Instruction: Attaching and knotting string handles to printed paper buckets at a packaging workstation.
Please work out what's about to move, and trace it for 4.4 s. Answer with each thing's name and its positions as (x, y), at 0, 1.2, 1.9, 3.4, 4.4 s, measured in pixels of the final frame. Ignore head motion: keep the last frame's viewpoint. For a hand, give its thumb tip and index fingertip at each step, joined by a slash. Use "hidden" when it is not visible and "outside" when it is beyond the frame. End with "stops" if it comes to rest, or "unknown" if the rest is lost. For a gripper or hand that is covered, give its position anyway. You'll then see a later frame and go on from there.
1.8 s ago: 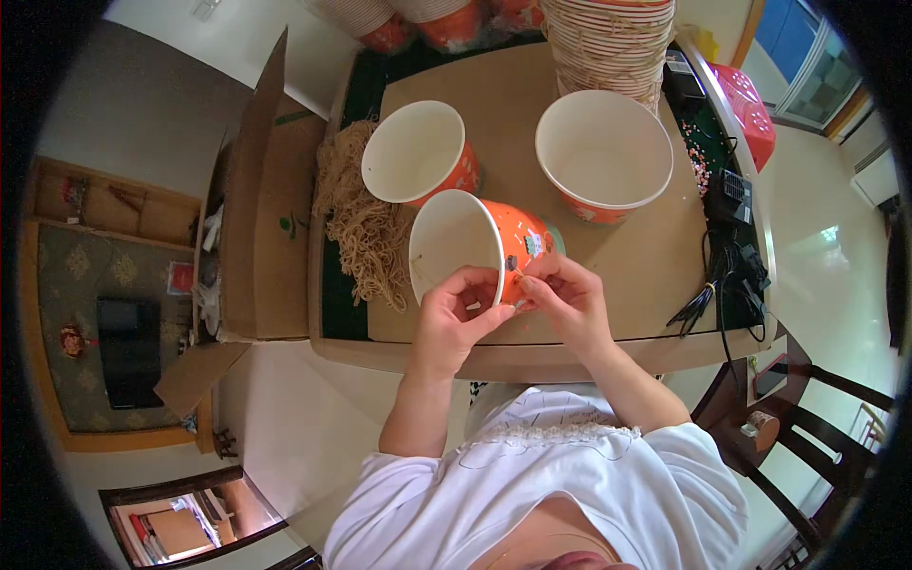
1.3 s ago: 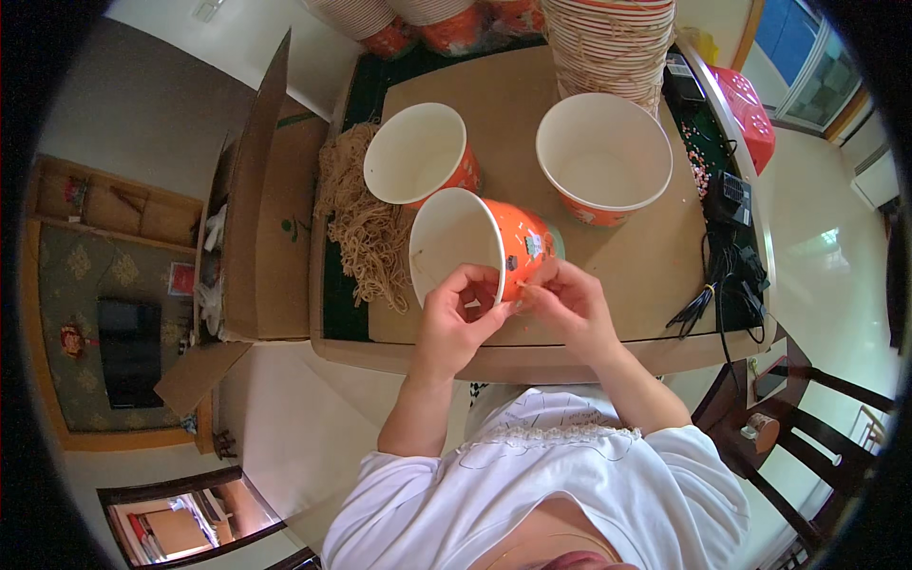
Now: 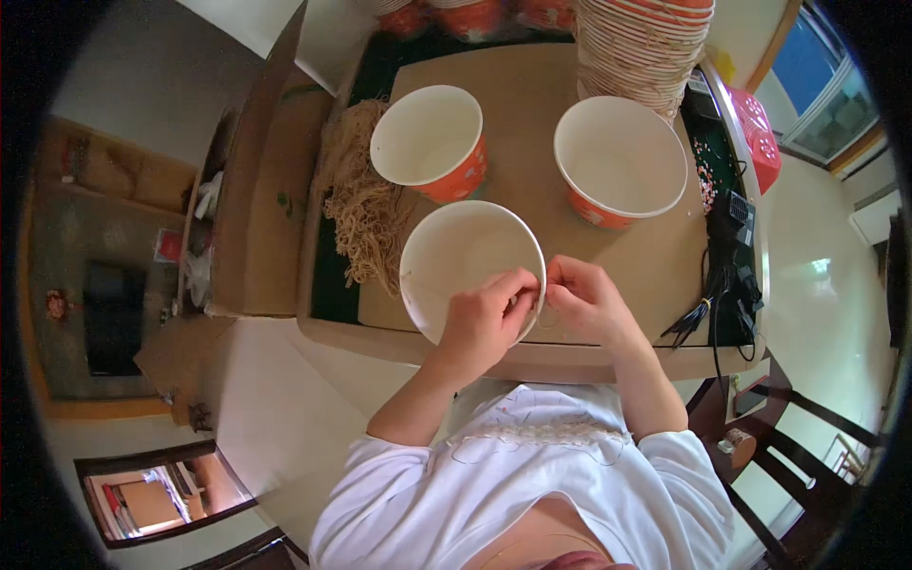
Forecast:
orange printed paper bucket: (472, 271) (493, 279) (493, 279) (493, 279) (477, 277)
piece of tan twine: (542, 296) (537, 336) (462, 313) (543, 324) (529, 342)
left hand: (525, 292)/(530, 282) (539, 340)/(536, 318) (547, 384)/(541, 378) (537, 321)/(526, 326) (523, 351)/(524, 323)
right hand: (545, 291)/(544, 295) (527, 361)/(518, 328) (601, 294)/(598, 281) (545, 331)/(548, 325) (553, 360)/(556, 355)

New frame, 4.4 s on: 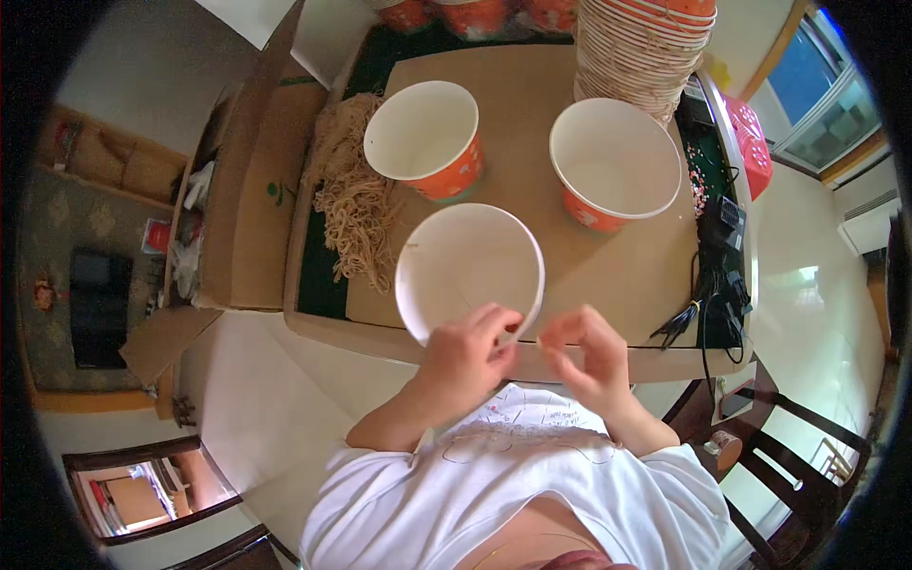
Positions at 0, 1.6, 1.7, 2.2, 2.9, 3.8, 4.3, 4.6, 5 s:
piece of tan twine: (522, 339) (441, 285) (441, 285) (439, 289) (439, 288) (437, 288) (427, 314) (526, 307) (517, 398)
left hand: (515, 349)/(517, 321) (511, 328)/(513, 306) stops
right hand: (545, 358)/(549, 353) (537, 323)/(537, 320) (538, 323)/(537, 320) (535, 324)/(533, 318) (532, 326)/(536, 322) (531, 320)/(536, 311) (530, 313)/(531, 305) (545, 301)/(545, 297) (580, 498)/(564, 501)

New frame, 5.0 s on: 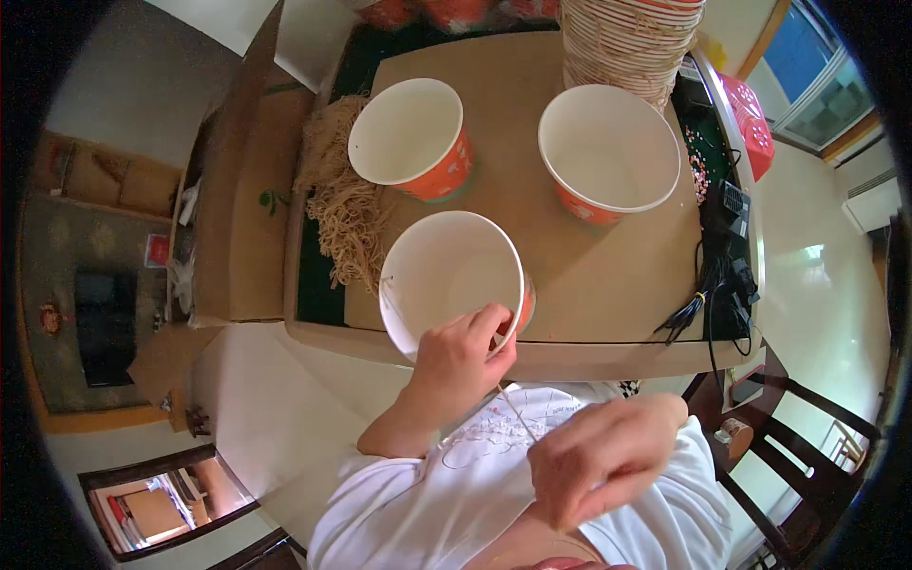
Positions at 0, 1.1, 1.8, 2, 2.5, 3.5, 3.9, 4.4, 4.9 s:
orange printed paper bucket: (456, 284) (475, 276) (467, 275) (459, 287) (454, 287) (456, 286) (456, 286) (452, 275) (439, 269)
piece of tan twine: (513, 409) (504, 393) (426, 303) (413, 317) (410, 316) (417, 300) (422, 297) (444, 292) (517, 277)
left hand: (513, 336)/(505, 323) (499, 333)/(492, 317) (507, 323)/(506, 303) (506, 322)/(508, 303) (509, 321)/(509, 305) (509, 317)/(499, 293) (490, 354)/(472, 346) (532, 297)/(519, 264) (515, 290)/(503, 286)
right hand: (574, 516)/(559, 520) (554, 400)/(558, 403) (530, 308)/(532, 299) (530, 311)/(534, 305) (530, 319)/(531, 309) (519, 276)/(522, 269) (527, 273)/(527, 265) (529, 273)/(531, 265) (535, 262)/(533, 260)

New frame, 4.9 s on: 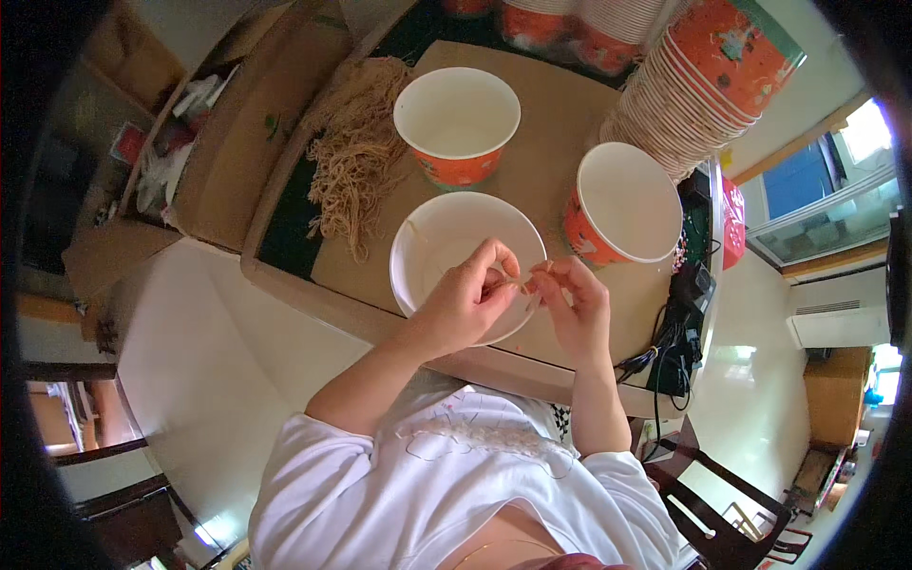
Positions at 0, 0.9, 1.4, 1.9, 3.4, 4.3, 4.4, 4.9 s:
piece of tan twine: (519, 284) (535, 265) (527, 280) (513, 273) (501, 281) (508, 280) (507, 280) (504, 287)
left hand: (516, 294)/(505, 288) (520, 298)/(518, 291) (518, 269)/(516, 281) (509, 279)/(510, 284) (492, 276)/(496, 272) (503, 286)/(502, 280) stops
right hand: (538, 276)/(536, 274) (534, 274)/(535, 271) (529, 289)/(532, 282) (522, 291)/(524, 271) (507, 291)/(514, 283) (510, 289)/(515, 284) (509, 290)/(515, 284) (509, 295)/(516, 291)

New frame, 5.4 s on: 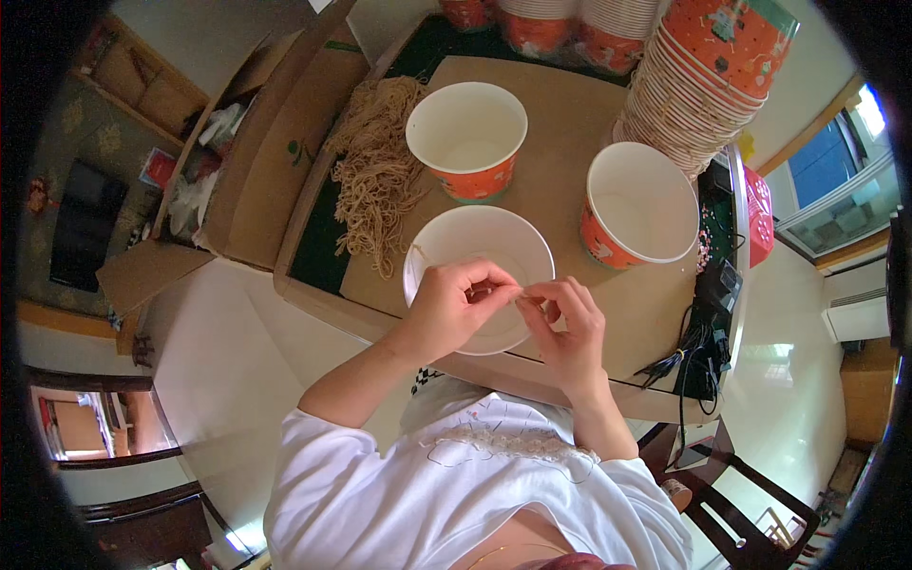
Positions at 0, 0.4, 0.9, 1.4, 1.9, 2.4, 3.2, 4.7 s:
piece of tan twine: (519, 294) (521, 292) (520, 287) (519, 286) (521, 293) (516, 304) (477, 248) hidden
left hand: (510, 288)/(510, 285) (515, 296)/(517, 287) (506, 283)/(510, 281) (503, 275)/(499, 273) (508, 301)/(504, 291) (473, 320)/(468, 323) (406, 242)/(405, 223) unknown
right hand: (525, 304)/(532, 300) (523, 304)/(530, 298) (529, 303)/(537, 300) (533, 306)/(537, 305) (533, 299)/(540, 294) (557, 291)/(563, 288) (558, 263)/(560, 264) unknown

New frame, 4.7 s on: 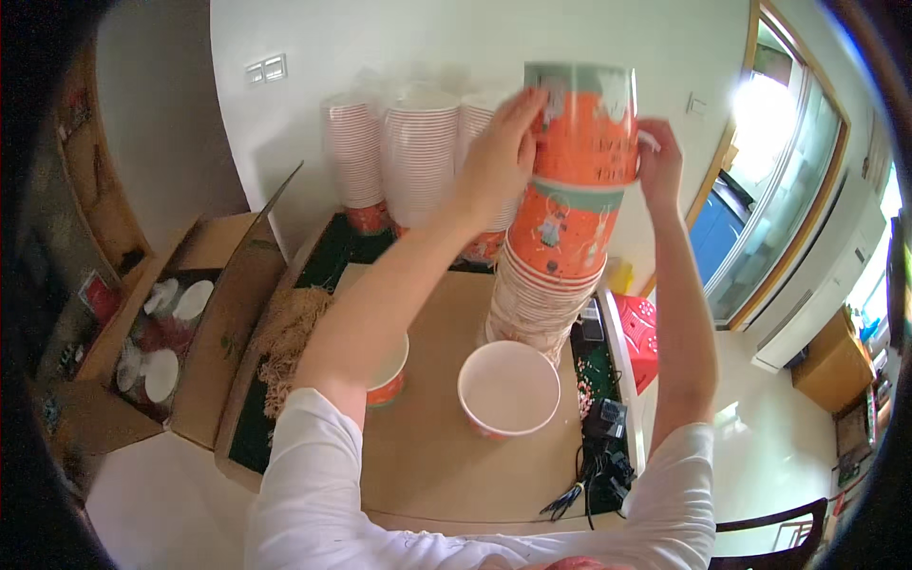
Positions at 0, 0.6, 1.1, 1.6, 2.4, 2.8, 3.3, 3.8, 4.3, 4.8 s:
orange printed paper bucket: (580, 125) (563, 177) (561, 208) (552, 215) stops
orange printed paper bucket: (509, 389) (509, 389) (509, 389) (509, 389) (509, 389) (437, 436) (444, 428) stops
piece of tan twine: hidden hidden hidden hidden hidden (223, 365) (394, 473) (478, 511) (419, 523) (420, 526)
left hand: (525, 138)/(538, 95) (379, 476)/(381, 466) (382, 477)/(384, 469) (330, 479)/(329, 472) (274, 400)/(275, 399) (202, 328)/(210, 329) (392, 484)/(386, 480) (418, 543)/(423, 536) (437, 459)/(428, 467) (438, 463)/(433, 466)
right hand: (646, 143)/(635, 124) (632, 176)/(622, 144) (590, 166)/(578, 162) (578, 354)/(582, 338) (526, 392)/(522, 365) (472, 442)/(463, 429) (406, 482)/(401, 473) (564, 432)/(563, 436) (453, 471)/(452, 468) (453, 469)/(454, 466)

